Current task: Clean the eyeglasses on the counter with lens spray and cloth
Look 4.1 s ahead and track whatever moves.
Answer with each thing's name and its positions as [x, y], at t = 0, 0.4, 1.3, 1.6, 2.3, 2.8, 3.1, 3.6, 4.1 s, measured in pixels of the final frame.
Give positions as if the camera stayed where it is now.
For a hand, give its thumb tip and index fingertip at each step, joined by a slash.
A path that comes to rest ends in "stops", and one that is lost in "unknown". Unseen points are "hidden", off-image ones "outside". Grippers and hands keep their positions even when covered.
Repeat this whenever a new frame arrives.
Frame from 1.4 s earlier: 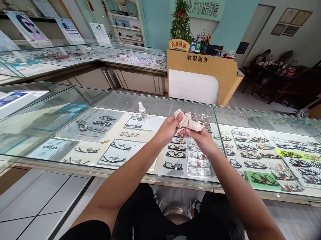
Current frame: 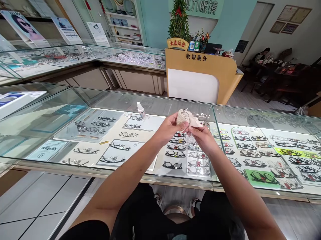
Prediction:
thin metal-framed eyeglasses: [188, 119] [187, 121] [203, 117] [201, 118] [197, 118] stops
beige cleaning cloth: [188, 119] [184, 120] [188, 119] [195, 128] [194, 131] [194, 130] [191, 132] [196, 130] [195, 132]
left hand: [191, 124]/[187, 121] [190, 123]/[184, 121] [185, 115]/[186, 120] [190, 123]/[189, 130] [200, 133]/[196, 131] [200, 129]/[197, 129] [196, 124]/[191, 131] [197, 125]/[197, 126] [200, 131]/[197, 130]
right hand: [188, 127]/[185, 130] [185, 129]/[182, 134] [209, 117]/[205, 120] [204, 118]/[201, 121] [198, 120]/[195, 122] [199, 119]/[196, 121] [196, 122]/[193, 124] [200, 119]/[197, 122] [198, 120]/[195, 123]

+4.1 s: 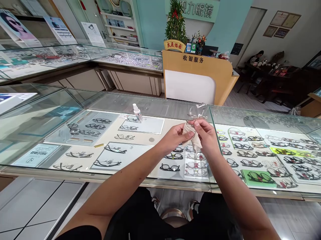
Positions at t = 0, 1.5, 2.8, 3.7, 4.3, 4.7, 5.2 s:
thin metal-framed eyeglasses: [195, 119] [194, 120] [194, 120] [195, 120] [205, 117] [207, 116] [201, 116]
beige cleaning cloth: [192, 134] [190, 135] [187, 135] [191, 132] [169, 114] [167, 122] hidden
left hand: [197, 133]/[194, 132] [189, 124]/[191, 130] [189, 124]/[192, 128] [188, 123]/[191, 127] [163, 108]/[166, 110] [169, 124]/[169, 125] [185, 121]/[186, 118]
right hand: [194, 122]/[191, 125] [193, 124]/[191, 125] [193, 124]/[192, 125] [197, 121]/[196, 123] [210, 115]/[209, 117] [212, 114]/[211, 115] [208, 115]/[206, 117]

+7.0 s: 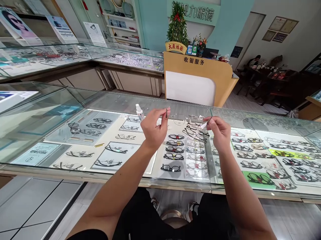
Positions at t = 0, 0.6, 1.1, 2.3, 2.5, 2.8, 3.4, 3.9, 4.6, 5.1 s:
thin metal-framed eyeglasses: [188, 119] [187, 118] [188, 119] [187, 128] [188, 126] [191, 123] [202, 119] [209, 121] [205, 117] [202, 117]
small lens spray bottle: [140, 113] [140, 113] [140, 113] [140, 113] [140, 113] [140, 113] [140, 113] [140, 109] [174, 118] [147, 113]
left hand: [167, 113]/[170, 113] [167, 111]/[169, 110] [168, 111]/[169, 110] [182, 122]/[180, 124] [183, 123]/[181, 125] [186, 125]/[181, 127] [146, 108]/[136, 103] [147, 111]/[144, 110] [172, 113]/[172, 125] [152, 115]/[150, 112]
right hand: [210, 120]/[204, 122] [211, 121]/[205, 120] [210, 121]/[206, 121] [184, 136]/[181, 131] [188, 131]/[184, 132] [197, 124]/[194, 134] [214, 118]/[206, 118] [212, 120]/[203, 118] [208, 121]/[198, 121] [205, 121]/[196, 122]

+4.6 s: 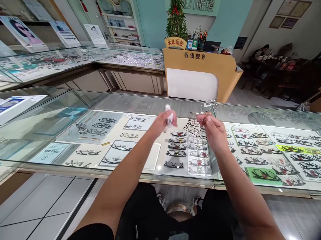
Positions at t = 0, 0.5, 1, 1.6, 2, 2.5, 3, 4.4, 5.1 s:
thin metal-framed eyeglasses: [204, 113] [201, 113] [204, 112] [202, 114] [199, 116] [196, 117] [194, 119] [205, 113] [206, 124]
beige cleaning cloth: [166, 129] [166, 129] [168, 123] [193, 124] [191, 127] [190, 129] [189, 129] [165, 121] hidden
small lens spray bottle: [170, 115] [147, 112] stops
left hand: [170, 110]/[172, 122] [153, 113]/[151, 110] [168, 130]/[165, 128] [191, 121]/[191, 126] [195, 125]/[194, 128] [194, 126]/[191, 131] [196, 133]/[192, 132] [165, 124]/[165, 118] [203, 137]/[199, 90]
right hand: [207, 117]/[197, 118] [204, 118]/[195, 118] [207, 115]/[198, 116] [198, 118]/[192, 118] [195, 122]/[186, 123] [195, 121]/[188, 119] [192, 123]/[184, 122] [208, 114]/[201, 117] [231, 124]/[225, 136]

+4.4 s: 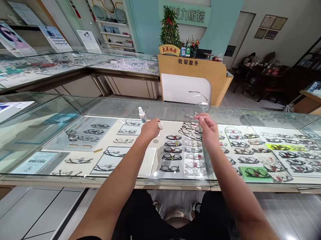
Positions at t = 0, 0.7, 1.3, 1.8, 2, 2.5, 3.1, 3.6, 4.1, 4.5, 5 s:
thin metal-framed eyeglasses: [197, 116] [195, 125] hidden hidden hidden hidden hidden hidden hidden hidden [224, 95]
left hand: [160, 128]/[160, 122] [193, 137]/[186, 97] unknown
right hand: [200, 117]/[194, 120] [215, 124]/[211, 135] unknown

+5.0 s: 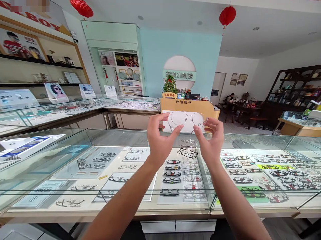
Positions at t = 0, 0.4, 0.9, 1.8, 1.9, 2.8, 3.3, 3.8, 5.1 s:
thin metal-framed eyeglasses: [187, 120] [185, 127] [181, 137] [181, 138] [181, 139] [183, 145] [184, 143] [187, 139] [195, 140]
left hand: [181, 126]/[169, 114] [178, 134]/[169, 125] [178, 142]/[170, 137] [178, 142]/[173, 137] [179, 143]/[174, 137] [181, 148]/[181, 140] [179, 144]/[178, 139] [184, 139]/[183, 142] [189, 142]/[188, 143]
right hand: [195, 127]/[207, 120] [190, 135]/[198, 128] [186, 141]/[192, 135] [188, 140]/[191, 136] [191, 137]/[189, 137] [186, 147]/[185, 149] [184, 145]/[186, 148] [191, 138]/[192, 141] [201, 137]/[202, 136]

